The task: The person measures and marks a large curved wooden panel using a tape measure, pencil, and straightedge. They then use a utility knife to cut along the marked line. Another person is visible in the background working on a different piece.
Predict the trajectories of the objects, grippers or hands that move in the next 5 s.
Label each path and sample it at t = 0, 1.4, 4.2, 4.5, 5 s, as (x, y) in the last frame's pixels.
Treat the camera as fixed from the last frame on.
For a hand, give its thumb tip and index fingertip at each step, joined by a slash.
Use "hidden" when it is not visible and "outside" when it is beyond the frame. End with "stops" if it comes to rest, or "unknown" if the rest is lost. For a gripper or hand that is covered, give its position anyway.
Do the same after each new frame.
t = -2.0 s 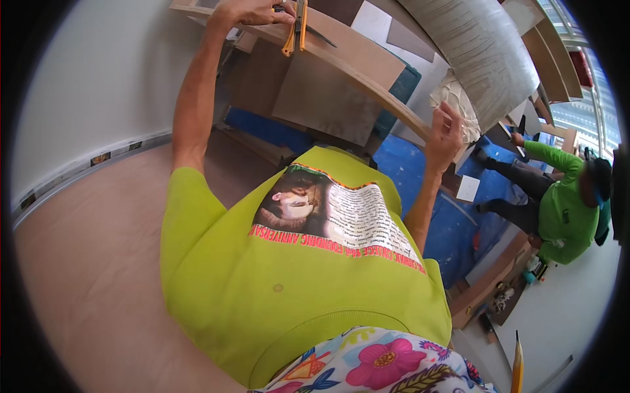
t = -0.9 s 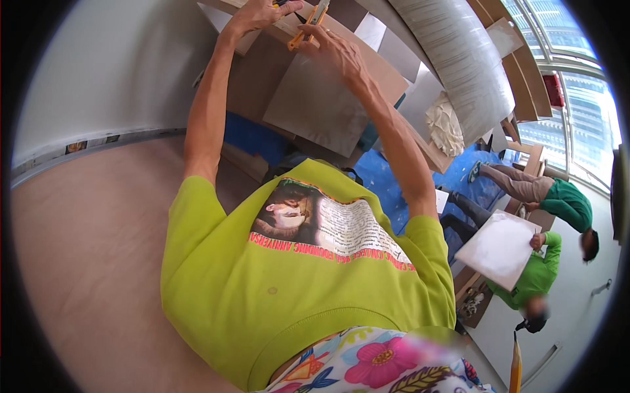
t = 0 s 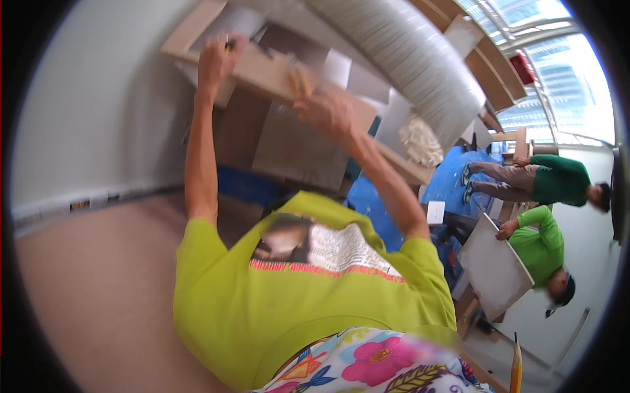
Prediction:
yellow and black tape measure: (229, 45) (241, 64) stops
right hand: (298, 110)/(300, 104) (421, 168)/(425, 157) (444, 115)/(455, 104) (472, 95)/(485, 85) (444, 98)/(464, 87)

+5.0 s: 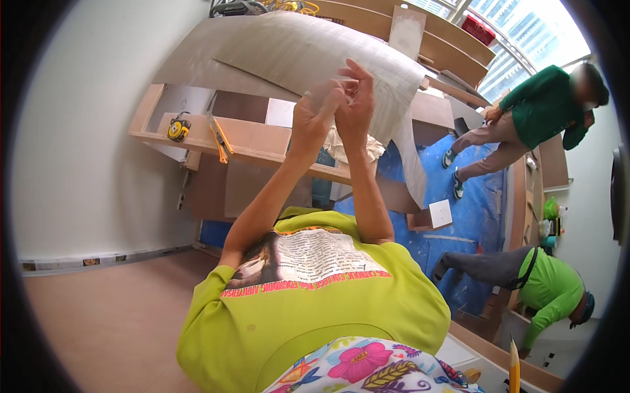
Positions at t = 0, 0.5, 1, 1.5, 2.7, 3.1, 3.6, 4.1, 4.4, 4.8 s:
left hand: (337, 92)/(344, 86) (313, 103)/(328, 100) (305, 111)/(320, 111) (304, 123)/(320, 119) (285, 121)/(288, 118) (285, 122)/(288, 119) (273, 115)/(275, 108) stops
right hand: (328, 85)/(347, 63) (321, 101)/(343, 79) (311, 112)/(333, 86) (308, 123)/(330, 91) (336, 106)/(327, 104) (341, 100)/(334, 121) (307, 101)/(302, 101) (318, 109)/(314, 122) (313, 108)/(313, 128) (301, 117)/(299, 118)

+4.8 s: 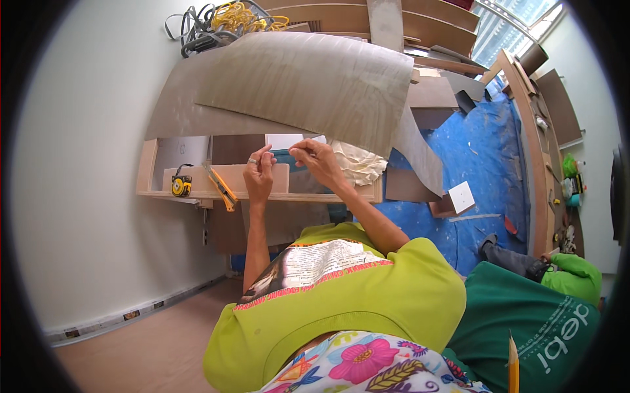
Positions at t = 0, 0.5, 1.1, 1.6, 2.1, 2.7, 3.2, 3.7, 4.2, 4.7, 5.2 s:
right hand: (293, 150)/(293, 150) (318, 130)/(317, 144) (292, 155)/(295, 163) (293, 157)/(299, 169) (296, 153)/(306, 175) (298, 152)/(304, 168) (284, 173)/(289, 176) (293, 157)/(302, 178) (290, 160)/(295, 165) (293, 150)/(301, 161) (288, 157)/(281, 144)

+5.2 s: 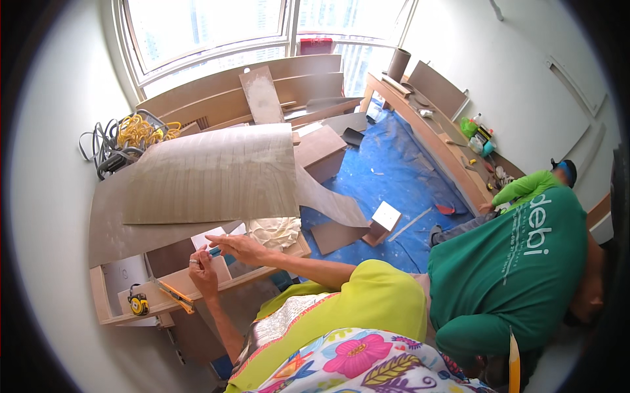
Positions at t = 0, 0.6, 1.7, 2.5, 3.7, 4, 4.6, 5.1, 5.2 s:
right hand: (219, 248)/(209, 240) (223, 241)/(227, 243) (231, 237)/(238, 245) (226, 241)/(233, 253) (224, 253)/(220, 249) (228, 250)/(224, 248) (228, 249)/(230, 253) (240, 242)/(229, 237) (240, 244)/(227, 234)

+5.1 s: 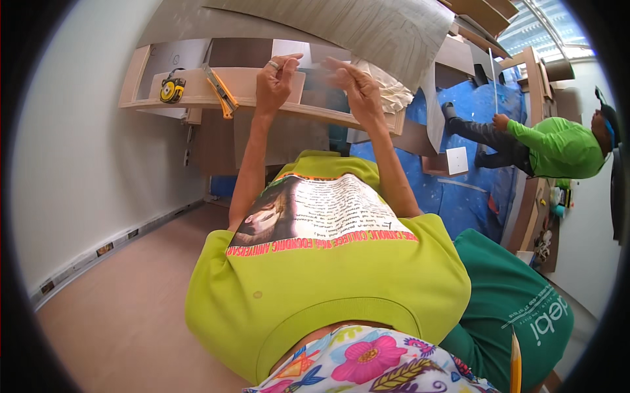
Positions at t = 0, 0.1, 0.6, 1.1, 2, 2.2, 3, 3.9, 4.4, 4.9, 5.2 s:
left hand: (293, 60)/(299, 57) (301, 64)/(308, 57) (340, 71)/(345, 63) (329, 61)/(346, 72) (330, 77)/(327, 78) (322, 87)/(320, 88) (295, 70)/(295, 90) (308, 77)/(307, 78) stops
right hand: (340, 71)/(329, 60) (339, 73)/(330, 56) (340, 73)/(350, 45) (337, 72)/(347, 48) (332, 78)/(346, 52) (328, 86)/(336, 60) (357, 71)/(350, 75) (353, 66)/(345, 82) (349, 67)/(342, 83) (348, 69)/(339, 81) (361, 67)/(358, 89)

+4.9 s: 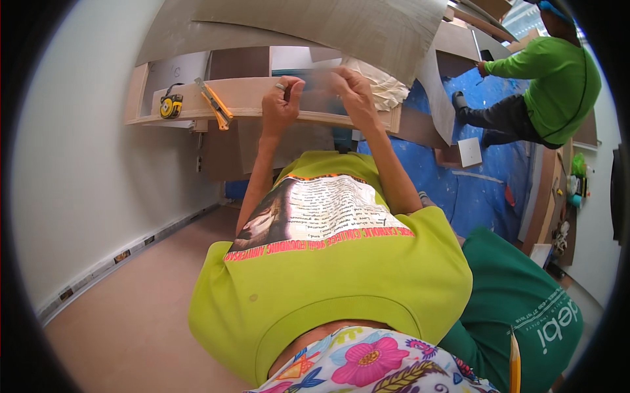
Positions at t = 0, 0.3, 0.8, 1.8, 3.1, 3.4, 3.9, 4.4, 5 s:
left hand: (301, 83)/(300, 85) (302, 82)/(301, 84) (306, 82)/(303, 84) (312, 83)/(309, 86) (296, 133)/(295, 131) (297, 133)/(301, 133) (288, 150)/(290, 154) (261, 155)/(265, 172) (270, 164)/(278, 182)
right hand: (335, 71)/(328, 83) (350, 66)/(350, 89) (338, 68)/(333, 86) (353, 84)/(336, 118) (311, 133)/(289, 115) (311, 136)/(284, 123) (305, 150)/(286, 132) (327, 133)/(327, 148) (299, 124)/(301, 135)

